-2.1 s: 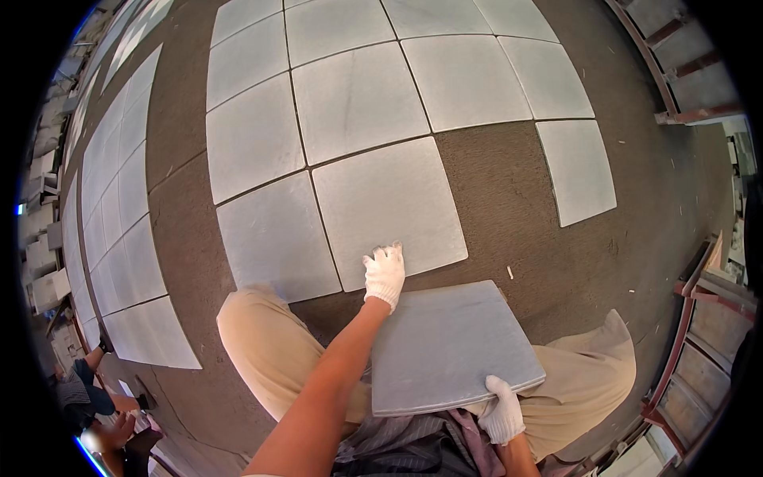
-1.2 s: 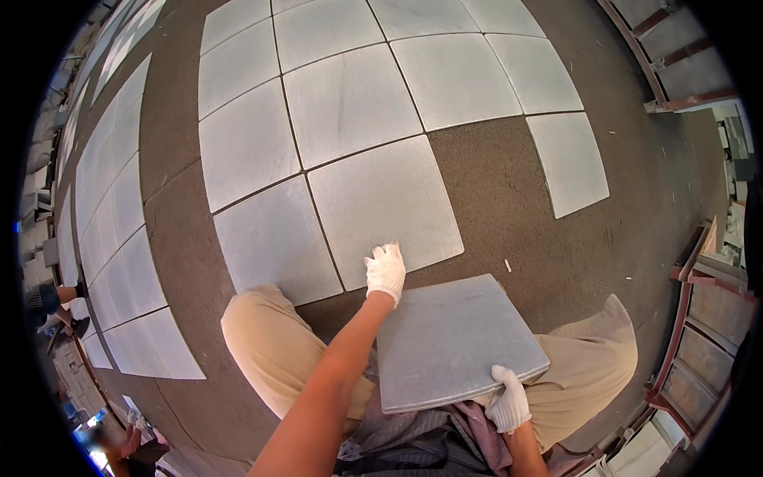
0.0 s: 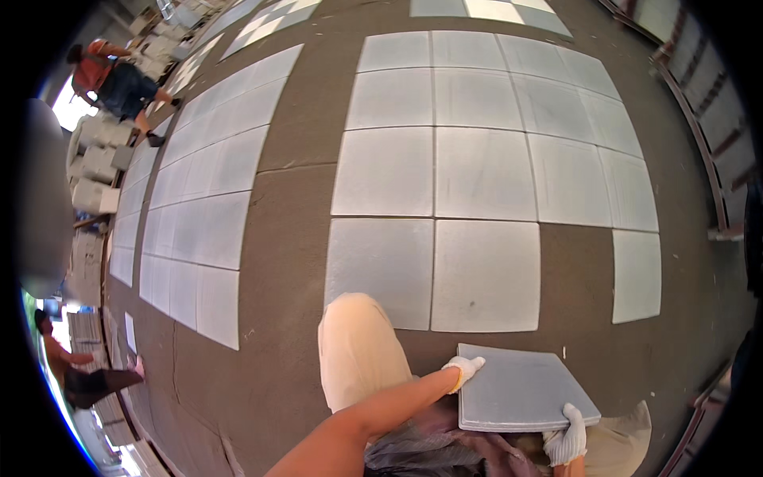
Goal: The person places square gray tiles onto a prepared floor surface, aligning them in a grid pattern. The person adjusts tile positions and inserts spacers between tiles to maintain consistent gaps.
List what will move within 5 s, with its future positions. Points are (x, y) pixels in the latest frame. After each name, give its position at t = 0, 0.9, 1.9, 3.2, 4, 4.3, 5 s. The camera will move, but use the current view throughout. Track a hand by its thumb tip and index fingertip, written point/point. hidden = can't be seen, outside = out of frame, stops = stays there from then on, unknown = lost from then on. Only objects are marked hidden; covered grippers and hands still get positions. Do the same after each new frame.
square gray tile: (520, 388) (613, 417) (575, 418) (619, 416) (667, 394) (657, 383) (651, 377)
square gray tile: (515, 428) (588, 439) (535, 433) (591, 413) stops
left hand: (489, 357)/(466, 368) (606, 404)/(597, 394) (546, 409)/(546, 392) (645, 384)/(631, 386) (567, 366)/(566, 352) (559, 365)/(561, 353) (568, 389)/(567, 378)
right hand: (569, 406)/(567, 393) (607, 458)/(606, 451) (547, 455)/(544, 459) (595, 461)/(590, 453) (659, 432)/(659, 423) (650, 390)/(649, 386) (562, 451)/(558, 459)

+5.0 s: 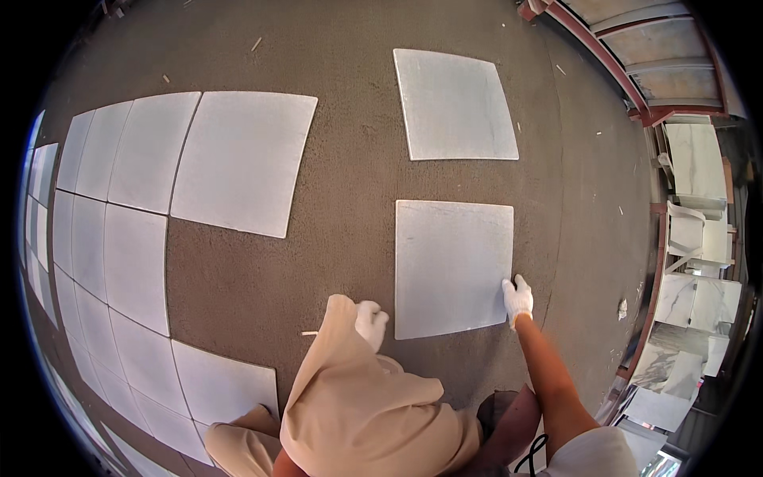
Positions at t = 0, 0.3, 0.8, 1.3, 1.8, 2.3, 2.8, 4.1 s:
square gray tile: (454, 267) (456, 267) (430, 284) (403, 292) (334, 287) (240, 309) (225, 295) (220, 298)
left hand: (386, 314)/(373, 303) (416, 329)/(391, 317) (357, 357)/(340, 348) (377, 389)/(370, 380) (334, 337)/(335, 311) (235, 348)/(236, 346) (212, 331)/(216, 332) (199, 319)/(203, 326)
right hand: (505, 280)/(518, 276) (496, 286)/(515, 287) (486, 310)/(468, 309) (467, 323)/(446, 316) (444, 295)/(434, 267) (300, 300)/(289, 281) (278, 276)/(275, 279) (280, 276)/(283, 269)

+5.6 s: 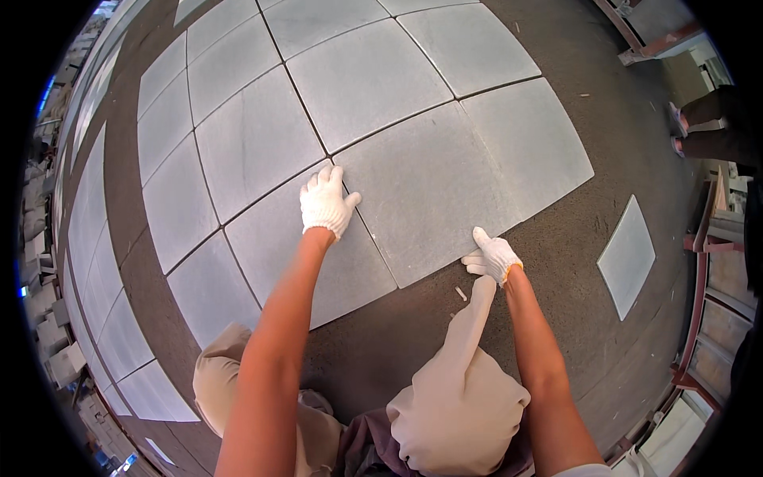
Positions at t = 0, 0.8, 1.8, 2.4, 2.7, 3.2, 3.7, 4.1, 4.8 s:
square blue-gray tile: (211, 290) (211, 290) (211, 290) (211, 290) (211, 290) (212, 304) stops
left hand: (356, 197)/(341, 171) (354, 186)/(336, 155) (299, 305)/(304, 280) (255, 325)/(235, 316) (218, 331)/(201, 335) (211, 330)/(199, 331) stops
right hand: (476, 227)/(471, 248) (474, 229)/(472, 248) (495, 228)/(500, 249) (327, 254)/(332, 228) (251, 305)/(267, 280) (257, 300)/(270, 280) stops

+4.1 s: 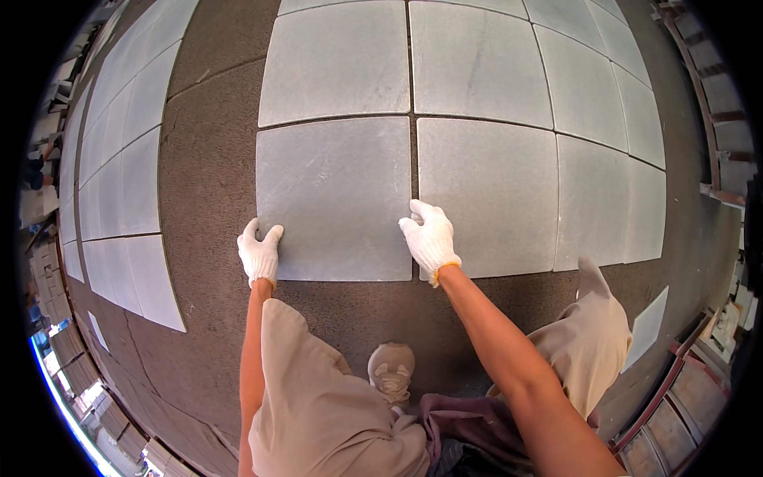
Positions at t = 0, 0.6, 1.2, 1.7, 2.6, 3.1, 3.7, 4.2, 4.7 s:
square blue-gray tile: (334, 197) (332, 200) (333, 203) (399, 180) stops
left hand: (277, 229)/(254, 223) (280, 231)/(257, 220) (282, 234)/(256, 221) (320, 228)/(300, 210) (421, 223)/(408, 205) (435, 235)/(428, 211) (471, 280)/(488, 260) (443, 225)/(431, 201) (435, 227)/(417, 196)
right hand: (406, 221)/(415, 205) (405, 223)/(415, 205) (406, 224)/(417, 204) (465, 204)/(478, 190) (548, 208)/(553, 204) (550, 208)/(549, 200) (550, 210)/(548, 200) (544, 209)/(552, 201) (544, 207)/(554, 201)

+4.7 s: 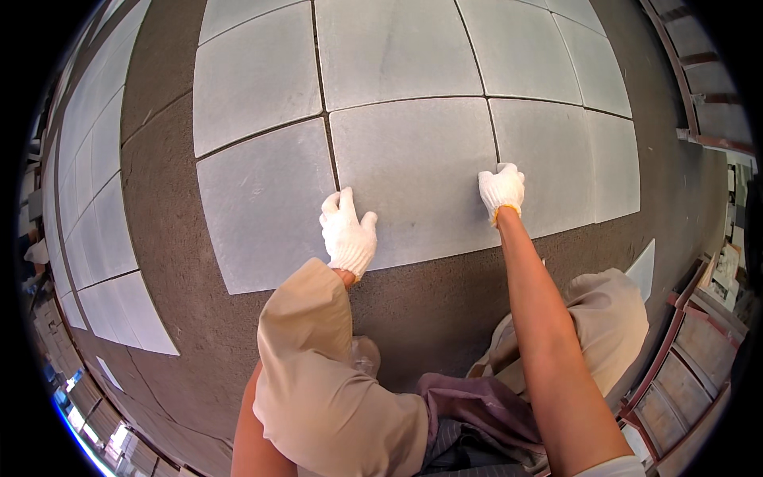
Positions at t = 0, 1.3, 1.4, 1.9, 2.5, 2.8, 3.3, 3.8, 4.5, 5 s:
left hand: (370, 218)/(348, 192) (342, 117)/(330, 113) (341, 117)/(329, 117) (340, 117)/(332, 115) (339, 113)/(329, 114) (339, 114)/(330, 115) (327, 106)/(329, 106) (333, 123)/(332, 114) (334, 189)/(326, 173) (368, 238)/(357, 214)

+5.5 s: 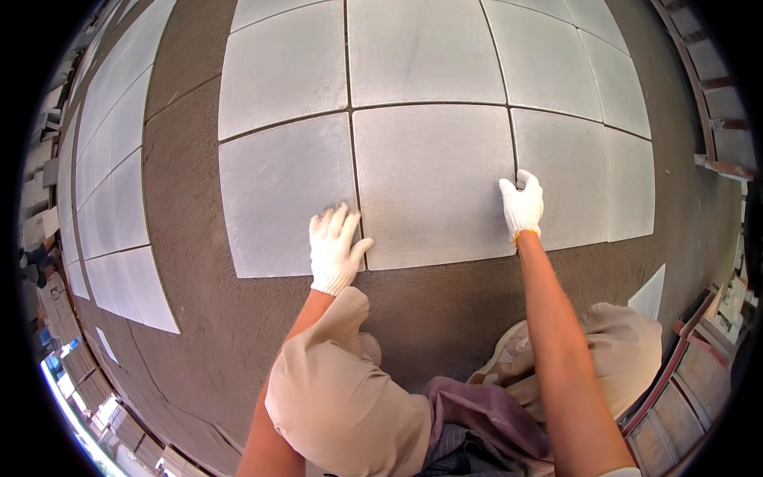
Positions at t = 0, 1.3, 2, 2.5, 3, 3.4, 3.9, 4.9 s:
square blue-gray tile: (288, 194) (288, 196) (287, 195) (287, 194) (298, 171) stops
left hand: (366, 243)/(352, 216) (336, 277)/(327, 252) (335, 277)/(325, 253) (333, 278)/(325, 254) (328, 275)/(324, 252) (364, 232)/(363, 215) (511, 154)/(516, 132) (510, 118)/(503, 102)
right hand: (502, 182)/(517, 174) (372, 272)/(364, 240) (371, 274)/(363, 241) (370, 274)/(363, 241) (433, 189)/(429, 171) (610, 197)/(618, 185) (593, 213)/(605, 208) (590, 247)/(600, 247)

